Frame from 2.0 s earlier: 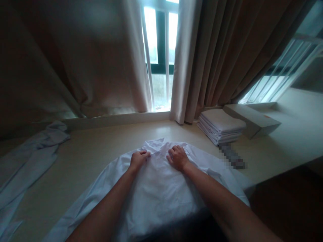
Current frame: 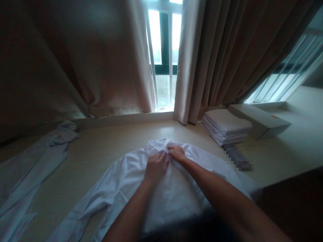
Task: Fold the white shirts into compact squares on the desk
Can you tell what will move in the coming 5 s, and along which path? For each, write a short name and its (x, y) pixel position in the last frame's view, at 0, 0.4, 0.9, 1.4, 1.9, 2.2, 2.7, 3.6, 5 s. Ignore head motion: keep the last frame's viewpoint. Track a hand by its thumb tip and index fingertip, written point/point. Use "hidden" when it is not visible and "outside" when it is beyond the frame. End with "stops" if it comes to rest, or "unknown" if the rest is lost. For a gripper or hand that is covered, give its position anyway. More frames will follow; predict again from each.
white long-sleeved collared shirt: (171, 187) (170, 187) (170, 188) (170, 189) (168, 188) (166, 186) (168, 183) (166, 184) (164, 185)
left hand: (168, 161)/(167, 155) (168, 161)/(168, 158) (167, 161)/(167, 159) (145, 159)/(142, 154) (144, 162)/(144, 153) (144, 159)/(145, 150) (150, 140)/(145, 141) (142, 143)/(141, 141) (137, 159)/(135, 151)
right hand: (169, 152)/(167, 150) (165, 145)/(166, 148) (170, 152)/(167, 149) (177, 157)/(176, 149) (169, 152)/(170, 144) (167, 154)/(168, 145) (172, 141)/(173, 141) (173, 140)/(173, 137) (177, 151)/(179, 143)

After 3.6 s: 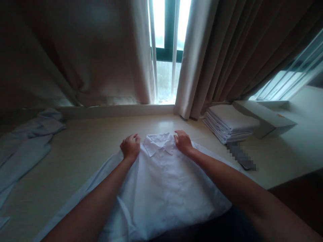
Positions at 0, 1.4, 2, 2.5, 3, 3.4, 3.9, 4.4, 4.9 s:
white long-sleeved collared shirt: (166, 184) (164, 185) (162, 192) stops
left hand: (139, 138)/(138, 136) (133, 156)/(130, 146) (175, 218)/(172, 194) (175, 216)/(173, 192) (175, 217)/(174, 193) (174, 219)/(179, 197) (167, 213)/(177, 196) (164, 207)/(173, 192) (79, 226)/(69, 225)
right hand: (175, 136)/(174, 132) (178, 148)/(180, 139) (163, 162)/(162, 151) (155, 163)/(159, 149) (163, 189)/(163, 172) (165, 196)/(164, 179) (163, 197)/(160, 181) (163, 197)/(156, 184) (160, 199)/(162, 178)

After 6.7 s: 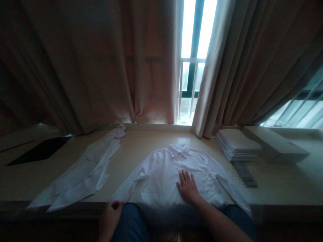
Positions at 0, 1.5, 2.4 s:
white long-sleeved collared shirt: (177, 182) (165, 183) (178, 181)
left hand: (122, 201)/(119, 204) (128, 152)/(125, 152) (165, 165)/(159, 161)
right hand: (178, 183)/(180, 173) (149, 171)/(148, 170) (127, 113)/(129, 113)

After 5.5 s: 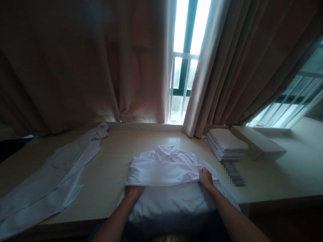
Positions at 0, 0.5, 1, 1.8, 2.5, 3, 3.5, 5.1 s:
white long-sleeved collared shirt: (169, 184) (167, 186) (168, 179) (169, 183) (160, 183) (161, 183) (159, 182) (168, 180)
right hand: (201, 171)/(200, 172) (197, 169)/(196, 172) (198, 164)/(197, 166) (197, 167)/(197, 170) (138, 155)/(141, 153) (130, 153)/(133, 151) unknown

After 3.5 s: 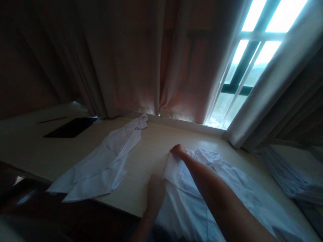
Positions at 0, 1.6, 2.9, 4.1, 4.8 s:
white long-sleeved collared shirt: (202, 196) (211, 196) (212, 203) (207, 198) (212, 202)
left hand: (163, 180)/(163, 181) (184, 165)/(181, 156) (174, 199)/(171, 190) (162, 178)/(159, 175) (180, 193)/(183, 183)

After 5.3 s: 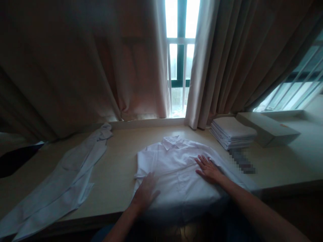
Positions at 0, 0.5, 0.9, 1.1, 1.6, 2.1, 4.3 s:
left hand: (157, 192)/(158, 178) (136, 207)/(127, 209) (140, 215)/(139, 214) (134, 221)/(134, 223) (136, 224)/(134, 219) (132, 208)/(130, 211) (208, 160)/(206, 152)
right hand: (198, 171)/(196, 159) (164, 190)/(160, 183) (162, 189)/(158, 183) (159, 193)/(155, 183) (168, 195)/(164, 186) (200, 179)/(200, 168) (247, 198)/(247, 197)

